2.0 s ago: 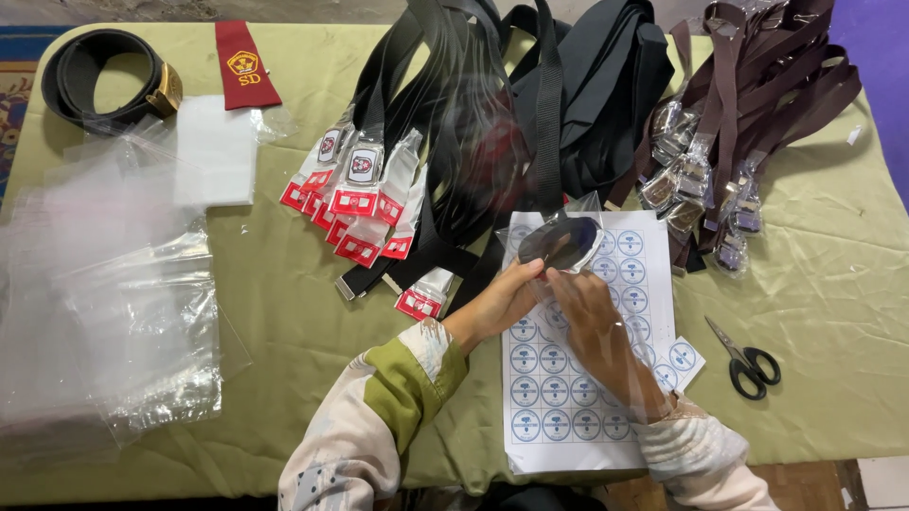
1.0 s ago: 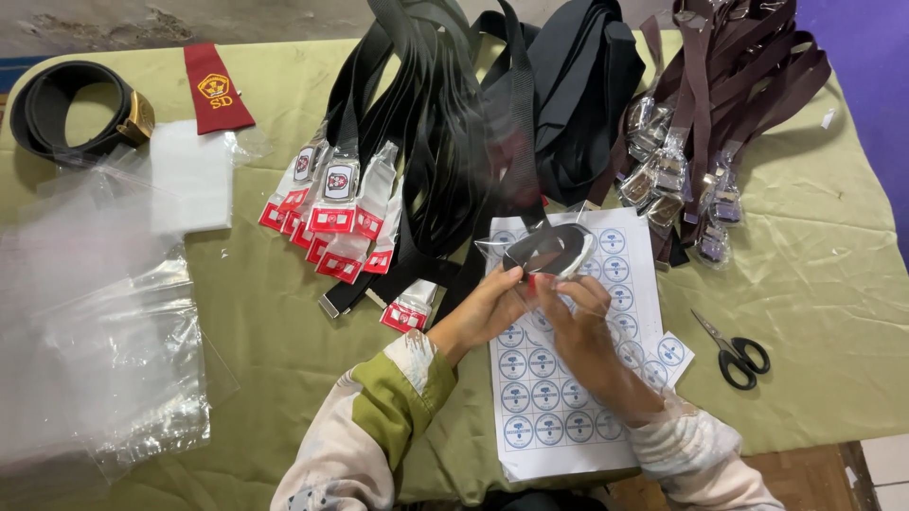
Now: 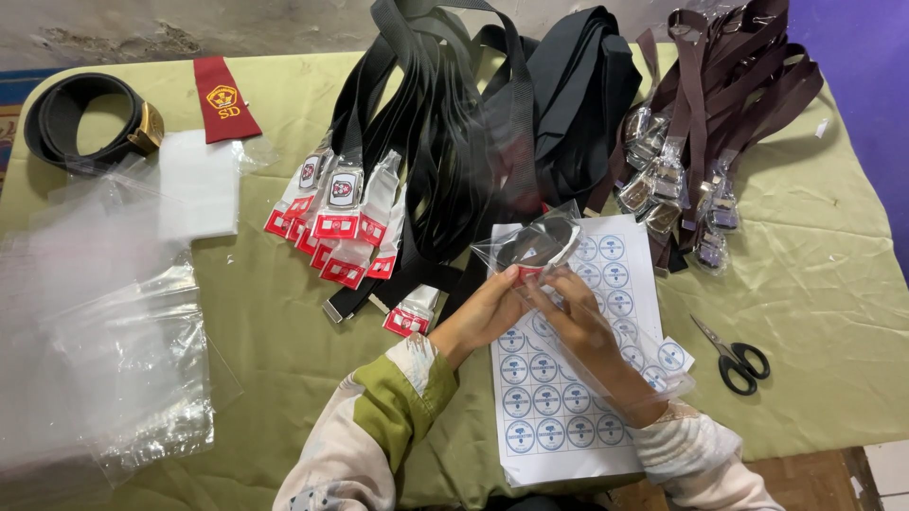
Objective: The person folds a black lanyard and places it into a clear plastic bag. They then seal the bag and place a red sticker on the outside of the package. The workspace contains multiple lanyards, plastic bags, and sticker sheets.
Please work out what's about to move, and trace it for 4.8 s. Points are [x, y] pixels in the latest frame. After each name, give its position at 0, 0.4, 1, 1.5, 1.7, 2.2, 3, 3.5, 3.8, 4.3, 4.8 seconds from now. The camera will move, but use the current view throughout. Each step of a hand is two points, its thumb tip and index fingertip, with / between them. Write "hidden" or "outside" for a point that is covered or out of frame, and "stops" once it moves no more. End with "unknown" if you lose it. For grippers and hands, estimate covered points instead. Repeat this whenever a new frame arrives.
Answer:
coiled black lanyard with red tag: [540, 244] [542, 247] [536, 247] [539, 248] [543, 252] [551, 263] [550, 263] [551, 262] [550, 262] [547, 259] [533, 257]
left hand: [518, 266]/[545, 259] [526, 268]/[550, 262] [521, 262]/[544, 272] [522, 270]/[518, 235] [530, 277]/[528, 233] [541, 290]/[535, 236] [497, 254]/[522, 224] [529, 271]/[532, 236] [529, 273]/[534, 242] [518, 264]/[527, 238] [511, 279]/[521, 231]
right hand: [545, 305]/[525, 285] [546, 303]/[524, 287] [546, 310]/[538, 295] [574, 298]/[561, 268] [572, 298]/[560, 268] [576, 293]/[568, 272] [574, 293]/[564, 270] [576, 293]/[566, 277] [570, 298]/[569, 296] [558, 300]/[551, 290] [568, 312]/[551, 283]

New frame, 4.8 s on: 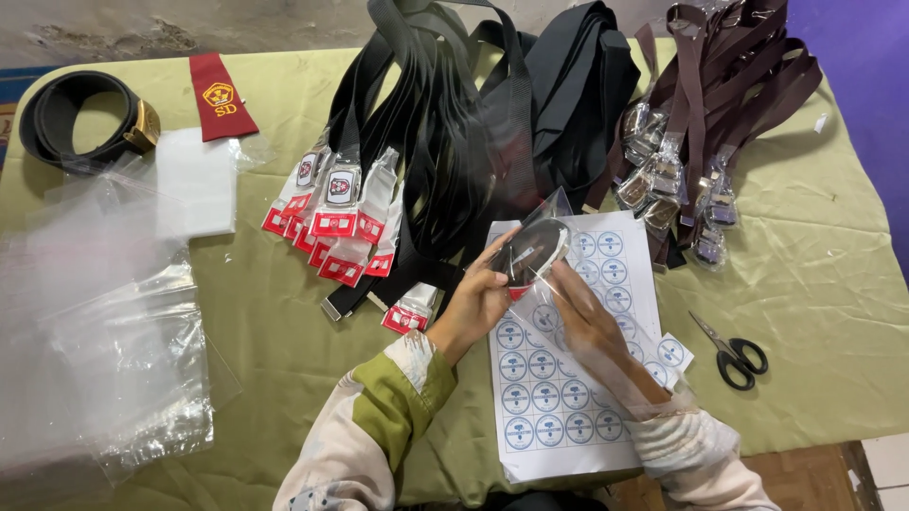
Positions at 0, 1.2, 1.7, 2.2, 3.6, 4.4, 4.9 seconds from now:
left hand: [510, 276]/[519, 228] [505, 268]/[522, 220] [497, 259]/[525, 219] [499, 258]/[528, 215] [502, 257]/[532, 227] [506, 258]/[538, 227] [521, 280]/[528, 230]
right hand: [567, 308]/[550, 280] [554, 299]/[542, 277] [558, 301]/[536, 290] [538, 295]/[540, 278] [548, 301]/[514, 290] [538, 313]/[507, 304] [548, 308]/[522, 300]

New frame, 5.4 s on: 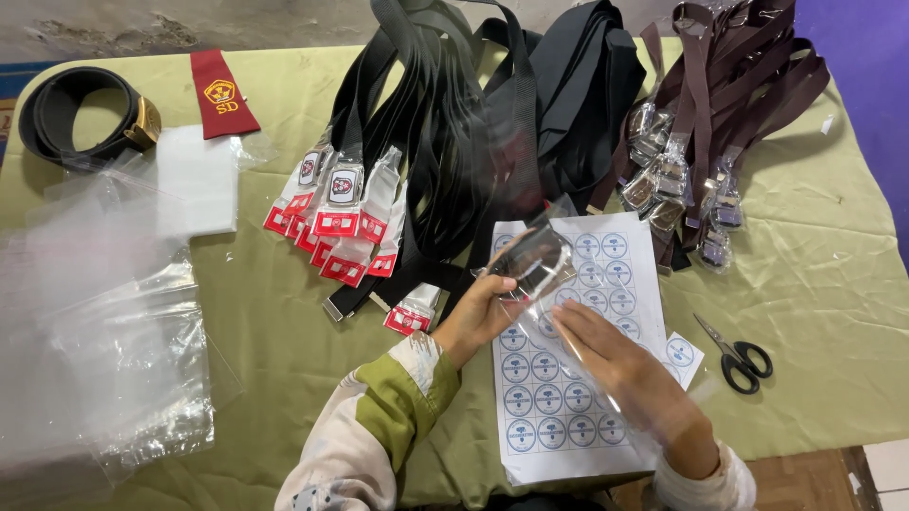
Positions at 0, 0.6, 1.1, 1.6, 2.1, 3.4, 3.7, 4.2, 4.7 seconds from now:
coiled black lanyard with red tag: [533, 263] [516, 253] [518, 253] [515, 252] [520, 255] [539, 272] stops
clear plastic bag: [578, 324] [578, 311] [581, 310] [591, 308] [593, 311] [590, 341] stops
left hand: [517, 283]/[531, 237] [499, 266]/[523, 241] [506, 269]/[522, 232] [502, 266]/[525, 236] [506, 270]/[524, 248] [526, 284]/[538, 246] stops
right hand: [583, 359]/[558, 321] [681, 354]/[661, 336] [687, 343]/[673, 295] [691, 387]/[679, 355] [653, 387]/[675, 372] [600, 274]/[604, 288] [597, 277]/[594, 275] [616, 266]/[617, 277] [616, 272]/[618, 287]

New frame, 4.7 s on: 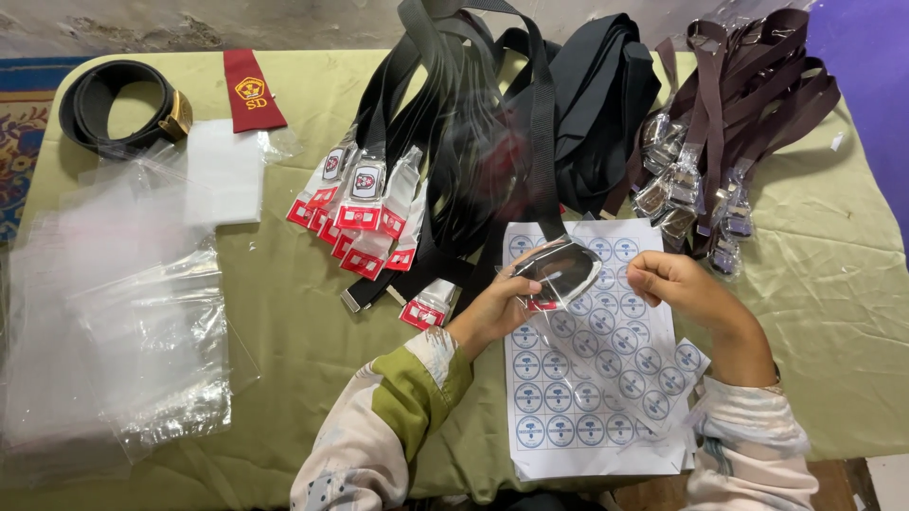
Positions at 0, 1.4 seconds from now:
coiled black lanyard with red tag: [557, 274] [583, 314]
clear plastic bag: [602, 341] [577, 378]
left hand: [541, 287]/[558, 241] [534, 272]/[573, 276]
right hand: [627, 274]/[629, 289] [620, 319]/[603, 232]

